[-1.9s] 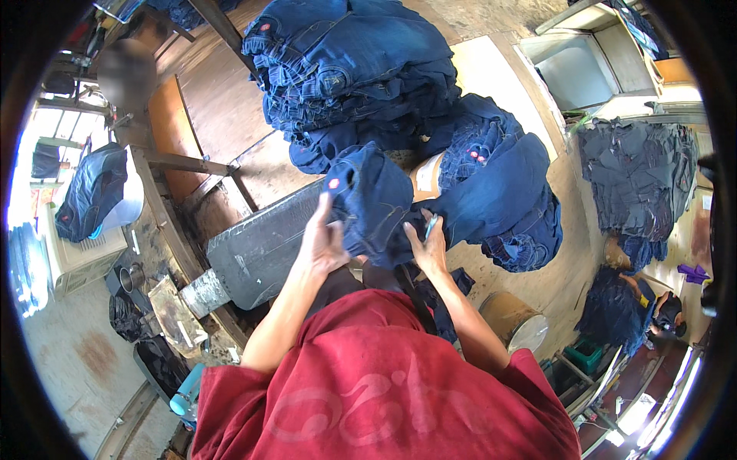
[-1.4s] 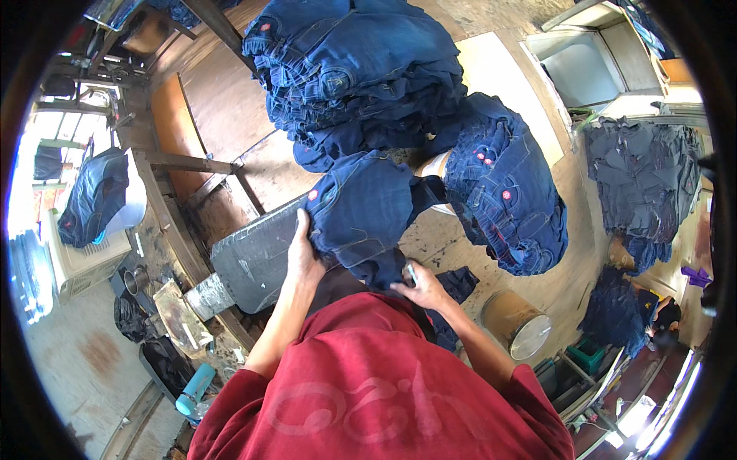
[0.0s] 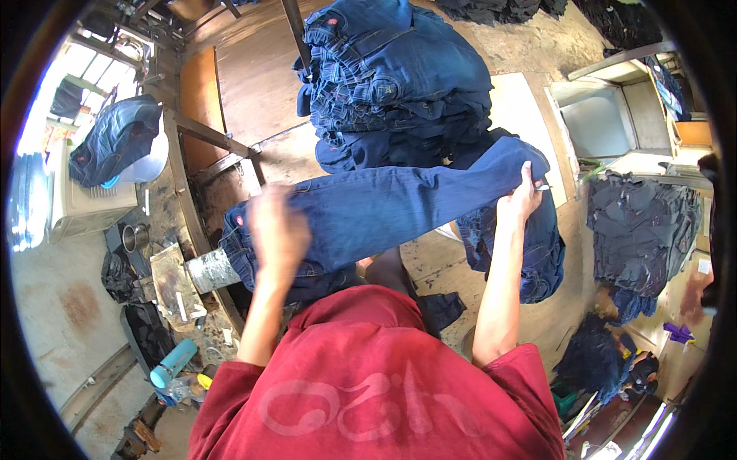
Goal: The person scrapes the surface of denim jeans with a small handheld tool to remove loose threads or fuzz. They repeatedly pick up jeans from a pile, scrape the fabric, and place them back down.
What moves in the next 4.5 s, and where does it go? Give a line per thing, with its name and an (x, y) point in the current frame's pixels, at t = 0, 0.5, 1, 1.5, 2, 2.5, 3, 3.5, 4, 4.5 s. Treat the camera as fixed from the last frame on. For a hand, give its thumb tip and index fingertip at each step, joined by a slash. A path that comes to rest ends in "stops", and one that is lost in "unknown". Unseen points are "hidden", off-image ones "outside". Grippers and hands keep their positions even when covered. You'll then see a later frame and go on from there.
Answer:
blue denim jeans: (368, 215) (351, 218) (319, 227) (318, 236) (338, 231) stops
small metal scraping blade: (541, 187) (489, 172) (322, 207) (338, 218) (350, 226) (348, 209) (351, 209) (355, 216) (357, 218) (358, 222)
left hand: (295, 219)/(286, 196) (426, 239)/(430, 210) (429, 245)/(427, 224) (273, 254)/(250, 219) (375, 180)/(343, 191) (368, 172)/(344, 178) (368, 168)/(347, 177) stops
right hand: (528, 161)/(529, 173) (430, 153)/(442, 156) (318, 198)/(321, 200) (502, 181)/(501, 194) (353, 236)/(353, 221) (349, 220)/(349, 210) (352, 215)/(352, 209) (356, 226)/(354, 218) (357, 227)/(356, 221) (359, 230)/(358, 225)

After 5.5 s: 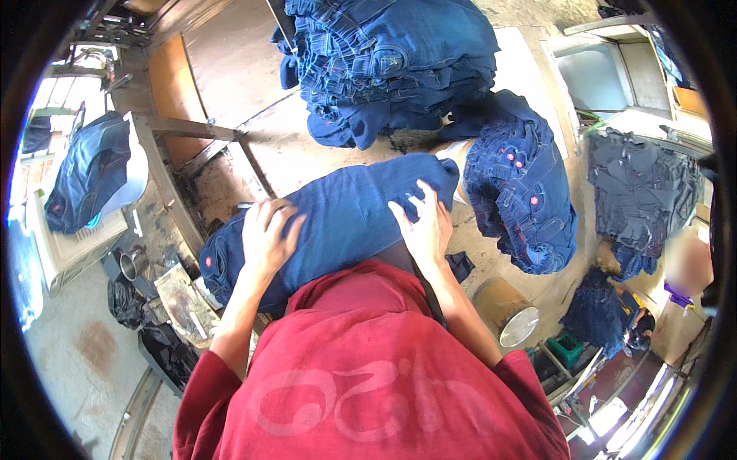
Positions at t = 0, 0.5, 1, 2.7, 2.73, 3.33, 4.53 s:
blue denim jeans: (336, 221) (342, 221) (323, 235) (324, 220) stops
small metal scraping blade: (416, 202) (483, 187) (357, 224) (291, 233) (291, 234) (296, 241) (300, 246)
left hand: (298, 219)/(291, 209) (320, 286)/(312, 256) (293, 218)/(285, 204) (288, 216)/(283, 209) (288, 216)/(283, 209) (288, 215)/(282, 210) (286, 208)/(277, 208)
right hand: (399, 202)/(424, 185) (464, 172)/(468, 189) (358, 228)/(363, 216) (291, 243)/(291, 240) (292, 244)/(293, 240) (296, 244)/(295, 238) (299, 252)/(299, 247)

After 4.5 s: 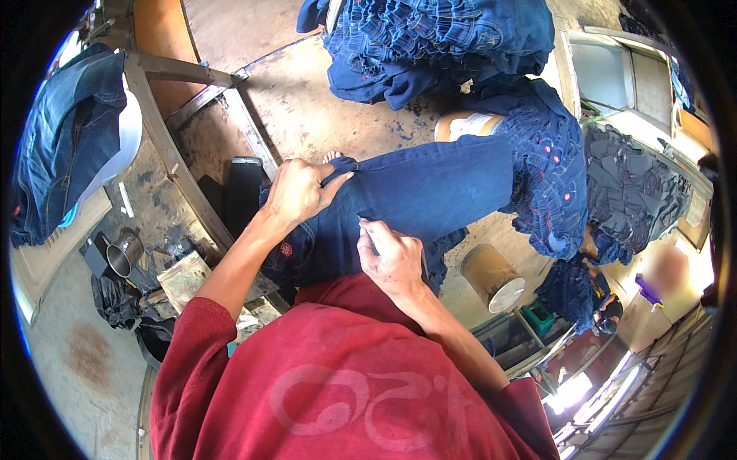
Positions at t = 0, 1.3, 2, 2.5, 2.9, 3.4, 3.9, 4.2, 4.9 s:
blue denim jeans: (389, 201) (393, 201) (393, 202) (380, 205) (386, 211) (398, 213) (391, 214) (390, 214) (394, 220)
small metal scraping blade: (365, 227) (369, 225) (372, 223) (419, 233) (427, 255) (432, 264) (420, 266) (419, 271) (383, 294)
left hand: (344, 178)/(329, 177) (345, 177)/(329, 177) (345, 178)/(329, 176) (273, 215)/(257, 228) (332, 287)/(330, 267) (355, 288)/(352, 250) (343, 288)/(341, 250) (342, 290)/(339, 251) (346, 291)/(344, 262)
right hand: (364, 233)/(364, 229) (370, 232)/(369, 226) (370, 230)/(369, 225) (417, 239)/(415, 231) (423, 257)/(418, 247) (430, 267)/(425, 257) (423, 273)/(417, 262) (420, 276)/(415, 265) (384, 295)/(394, 294)

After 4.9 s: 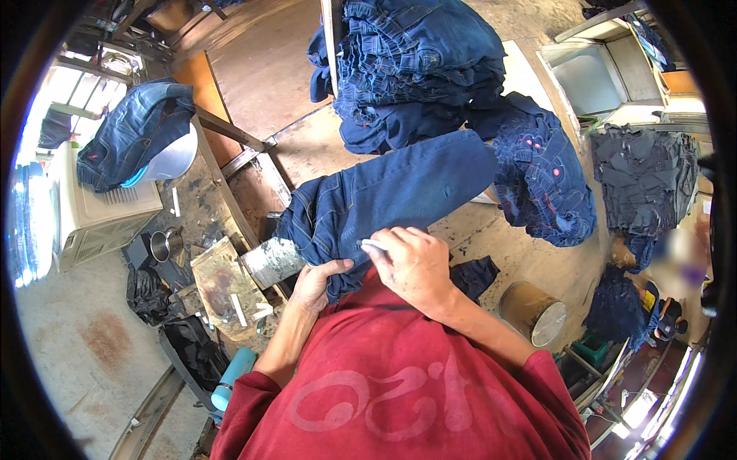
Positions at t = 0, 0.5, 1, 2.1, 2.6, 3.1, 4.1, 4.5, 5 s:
blue denim jeans: (382, 199) (381, 198) (372, 194) (368, 197) (364, 201) (361, 203) (386, 195) (394, 191) (395, 189)
small metal scraping blade: (372, 245) (373, 247) (370, 214) (365, 220) (360, 221) (358, 221) (456, 182) (458, 191) (440, 192)
left hand: (348, 264)/(347, 243) (349, 264)/(349, 242) (326, 234)/(325, 221) (328, 237)/(327, 222) (329, 236)/(330, 223) (330, 239)/(328, 224) (386, 223)/(374, 218) (405, 211)/(398, 209) (412, 214)/(408, 211)
right hand: (373, 246)/(382, 245) (375, 244)/(381, 242) (359, 220)/(370, 221) (368, 222)/(372, 215) (364, 230)/(362, 220) (362, 229)/(358, 219) (442, 188)/(450, 172) (450, 185)/(456, 185) (428, 197)/(427, 203)

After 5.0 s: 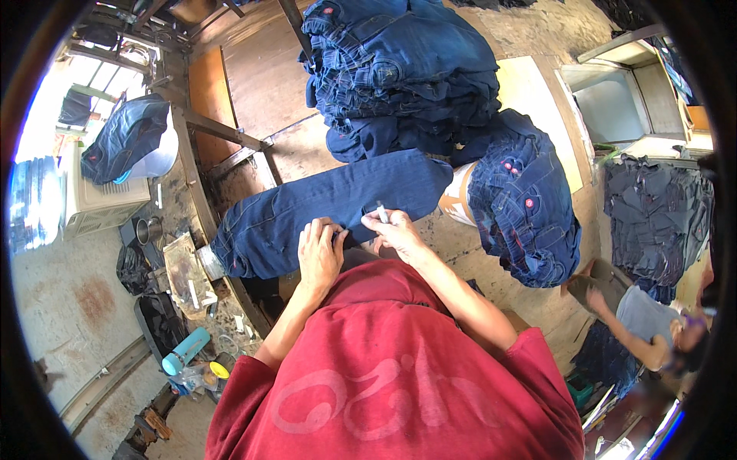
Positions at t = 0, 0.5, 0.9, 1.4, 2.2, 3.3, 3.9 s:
blue denim jeans: (330, 207) (333, 210) (334, 212) (335, 212) (337, 213) (343, 202) (382, 185)
small metal scraping blade: (382, 214) (400, 218) (401, 218) (400, 222) (452, 212) (457, 198) (505, 181)
left hand: (342, 233)/(337, 230) (370, 233)/(370, 226) (359, 223)/(367, 228) (368, 230)/(370, 236) (240, 208)/(231, 213) (288, 219)/(279, 220) (344, 212)/(350, 197)
right hand: (367, 218)/(368, 223) (380, 217)/(394, 228) (387, 218)/(396, 231) (387, 222)/(399, 234) (440, 201)/(436, 215) (450, 192)/(452, 191) (488, 173)/(487, 180)

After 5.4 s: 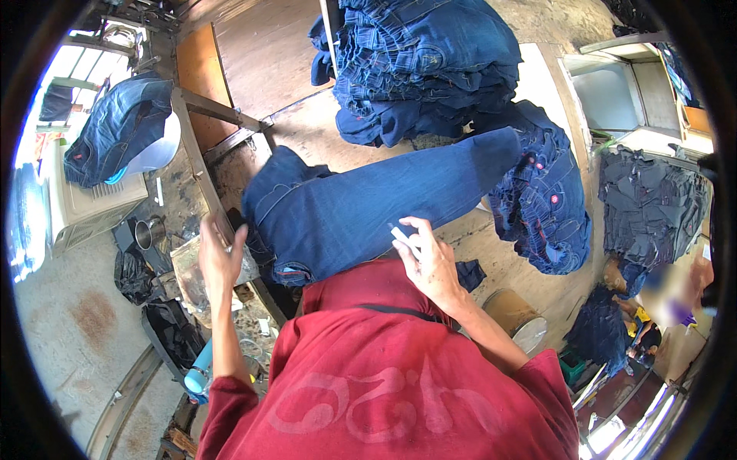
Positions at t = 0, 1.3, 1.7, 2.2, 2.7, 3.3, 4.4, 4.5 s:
small metal scraping blade: (401, 236) (348, 211) (354, 223) (355, 221) (356, 220) (364, 220) (379, 211) (392, 203)
left hand: (257, 230)/(232, 214) (374, 149)/(349, 157) (374, 148)/(350, 157) (373, 147)/(350, 157) (372, 147)/(350, 156) (369, 148)/(351, 149) (329, 240)/(321, 237) (327, 236)/(319, 234)
right hand: (397, 243)/(400, 228) (351, 220)/(347, 211) (356, 229)/(353, 221) (357, 228)/(354, 222) (359, 227)/(356, 224) (365, 225)/(367, 215) (352, 217)/(361, 228) (363, 207)/(363, 216)

